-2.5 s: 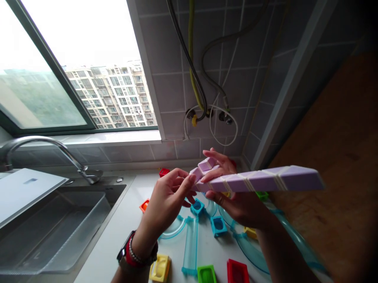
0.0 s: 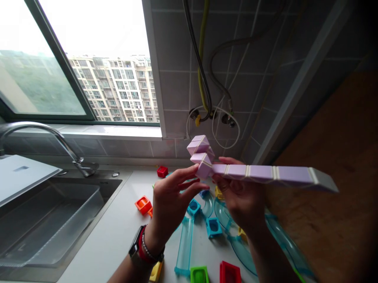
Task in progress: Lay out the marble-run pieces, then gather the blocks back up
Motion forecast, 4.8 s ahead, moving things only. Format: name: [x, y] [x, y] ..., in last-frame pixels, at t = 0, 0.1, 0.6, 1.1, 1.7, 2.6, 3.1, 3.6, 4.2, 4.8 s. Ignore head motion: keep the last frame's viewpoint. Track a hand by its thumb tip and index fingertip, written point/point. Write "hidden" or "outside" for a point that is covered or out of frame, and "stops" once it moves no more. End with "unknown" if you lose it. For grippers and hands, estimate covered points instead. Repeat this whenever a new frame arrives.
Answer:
lilac twist snake puzzle: [236, 171] [232, 166] [230, 169] [232, 171] [227, 175] [224, 183] [216, 171] [224, 171] [224, 167] [224, 167]
left hand: [205, 186]/[198, 171] [202, 184]/[197, 167] [205, 185]/[197, 166] [205, 187]/[201, 168] [202, 181]/[195, 162] [197, 178]/[202, 166] [199, 176]/[200, 163] [210, 182]/[208, 167] [214, 188]/[205, 162] [208, 182]/[213, 177]
right hand: [214, 179]/[220, 161] [215, 177]/[223, 157] [215, 176]/[216, 173] [213, 177]/[218, 183] [223, 173]/[221, 180] [236, 203]/[236, 171] [231, 173]/[230, 163] [234, 173]/[230, 164] [229, 175]/[228, 166] [225, 179]/[229, 168]

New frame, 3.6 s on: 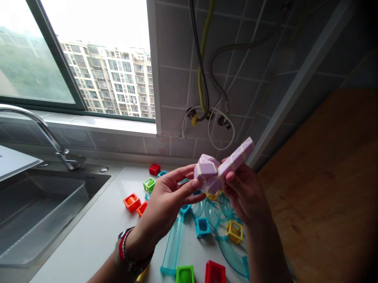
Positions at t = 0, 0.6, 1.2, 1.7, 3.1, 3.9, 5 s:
left hand: [203, 181]/[202, 166] [207, 187]/[199, 161] [201, 181]/[206, 176] [204, 186]/[208, 183] [202, 201]/[216, 201] [192, 187]/[217, 206] [194, 196]/[202, 188]
right hand: [227, 173]/[223, 165] [222, 175]/[221, 167] [217, 178]/[222, 168] [217, 181]/[221, 172] [235, 162]/[235, 153] [246, 166]/[254, 160] [233, 170]/[248, 157]

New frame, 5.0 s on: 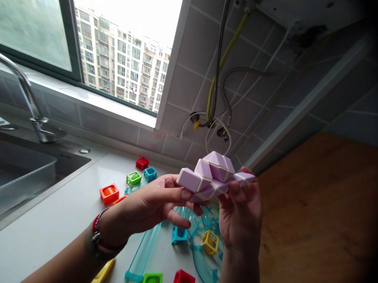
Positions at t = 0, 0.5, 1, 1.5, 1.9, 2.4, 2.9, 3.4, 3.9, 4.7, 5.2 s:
lilac twist snake puzzle: [211, 177] [218, 182] [214, 186] [212, 187] [207, 186] [216, 190] [219, 187] [215, 184] [203, 182] [189, 183] [185, 189]
left hand: [193, 198]/[201, 192] [198, 203]/[210, 197] [202, 223]/[204, 198] [209, 223]/[211, 191] [202, 200]/[208, 179] [182, 185]/[209, 196] [191, 181]/[195, 176] [199, 200]/[200, 162] [190, 168]/[195, 162] [175, 161]/[186, 161] [167, 170]/[187, 170]
right hand: [232, 181]/[245, 172] [239, 189]/[249, 173] [228, 197]/[233, 180] [225, 202]/[236, 188] [210, 208]/[240, 209] [218, 203]/[241, 191] [217, 197]/[236, 189] [219, 199]/[231, 182] [223, 181]/[221, 183] [203, 196]/[206, 190] [193, 202]/[200, 194]

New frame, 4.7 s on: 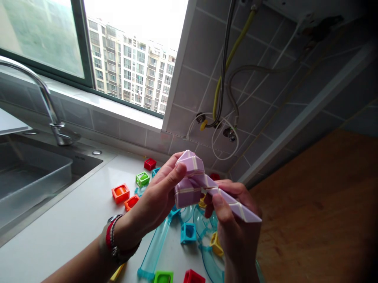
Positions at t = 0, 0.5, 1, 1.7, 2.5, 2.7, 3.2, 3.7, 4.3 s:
lilac twist snake puzzle: [200, 184] [196, 189] [196, 190] [203, 188] [207, 189] [208, 186] [211, 190] [208, 200] [207, 187]
left hand: [186, 162]/[195, 162] [179, 171]/[196, 171] [196, 178]/[199, 176] [181, 167]/[198, 161] [204, 188]/[200, 166] [215, 204]/[203, 167] [214, 200]/[206, 170] [204, 191]/[206, 174] [201, 190]/[196, 168]
right hand: [214, 197]/[217, 191] [204, 203]/[211, 195] [203, 206]/[207, 196] [222, 190]/[227, 180] [224, 191]/[229, 183] [227, 192]/[231, 186] [223, 192]/[230, 184] [228, 202]/[232, 191] [232, 209]/[222, 182]

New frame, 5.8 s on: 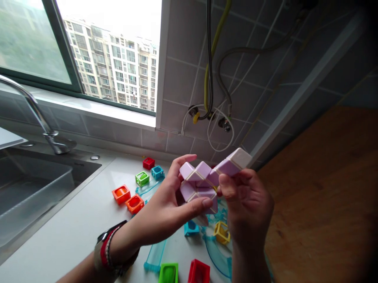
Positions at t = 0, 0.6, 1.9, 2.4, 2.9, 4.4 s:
lilac twist snake puzzle: [206, 182] [200, 179] [204, 179] [200, 187] [198, 185] [197, 182]
left hand: [212, 195]/[199, 162] [202, 194]/[188, 164] [191, 174]/[193, 161] [196, 202]/[194, 181] [195, 205]/[191, 178] [196, 189]/[194, 162]
right hand: [220, 176]/[225, 175] [216, 187]/[235, 181] [211, 182]/[227, 169] [216, 193]/[228, 184] [216, 187]/[224, 181] [205, 186]/[208, 173]

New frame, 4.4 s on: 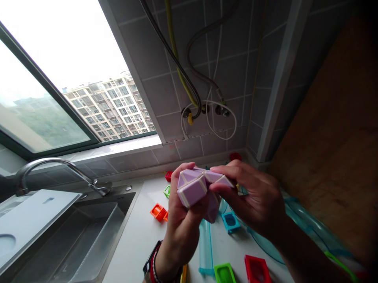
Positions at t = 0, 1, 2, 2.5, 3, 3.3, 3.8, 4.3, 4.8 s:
lilac twist snake puzzle: [202, 188] [199, 202] [200, 186] [193, 191] [191, 192] [191, 191] [193, 191] [193, 192] [184, 187]
left hand: [202, 196]/[193, 169] [183, 194]/[196, 167] [195, 193]/[187, 156] [173, 181]/[178, 161] [165, 181]/[179, 164] [164, 180]/[178, 164] [165, 185]/[176, 165] [166, 181]/[179, 165] [168, 193]/[179, 165]
right hand: [211, 189]/[209, 175] [221, 190]/[212, 173] [222, 170]/[221, 156] [216, 182]/[212, 166] [214, 185]/[211, 168] [213, 183]/[211, 167] [214, 183]/[209, 168] [214, 183]/[207, 167] [218, 194]/[209, 178]

